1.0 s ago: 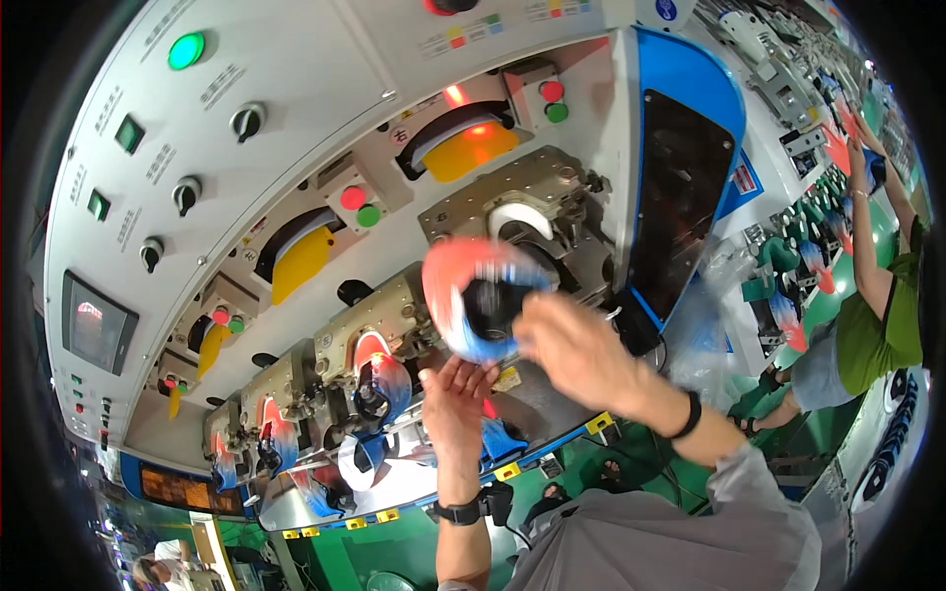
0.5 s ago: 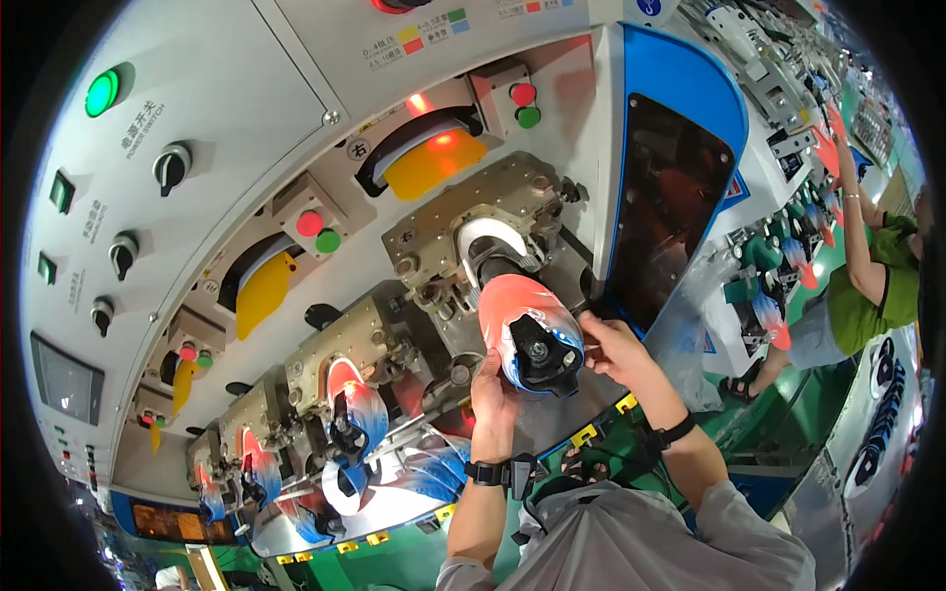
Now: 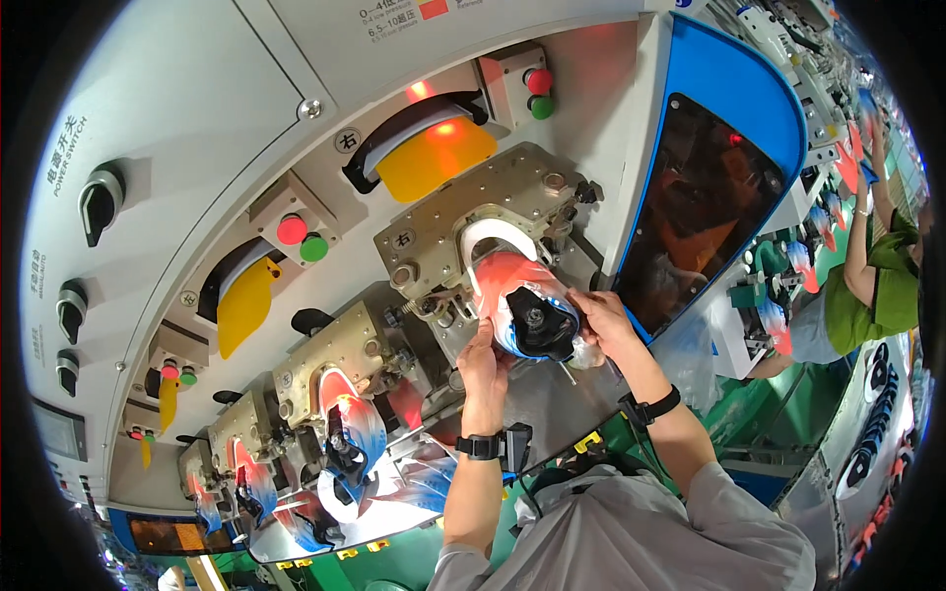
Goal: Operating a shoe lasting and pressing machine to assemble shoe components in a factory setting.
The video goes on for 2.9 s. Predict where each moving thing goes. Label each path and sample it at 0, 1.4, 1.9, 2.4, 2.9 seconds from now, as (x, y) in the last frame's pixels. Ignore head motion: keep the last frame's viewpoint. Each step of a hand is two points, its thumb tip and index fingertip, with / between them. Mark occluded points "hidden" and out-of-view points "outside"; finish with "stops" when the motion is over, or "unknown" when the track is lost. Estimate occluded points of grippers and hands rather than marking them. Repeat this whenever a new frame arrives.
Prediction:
stack of coral and blue shoe uppers: (426, 479) (426, 479) (426, 479) (426, 479) (437, 535)
left hand: (482, 320)/(496, 319) (477, 319)/(488, 319) (476, 321)/(488, 321) (429, 519)/(407, 509) (475, 541)/(465, 510)
right hand: (569, 291)/(572, 310) (559, 292)/(562, 311) (557, 305)/(555, 316) (507, 464)/(511, 435) (499, 565)/(492, 545)

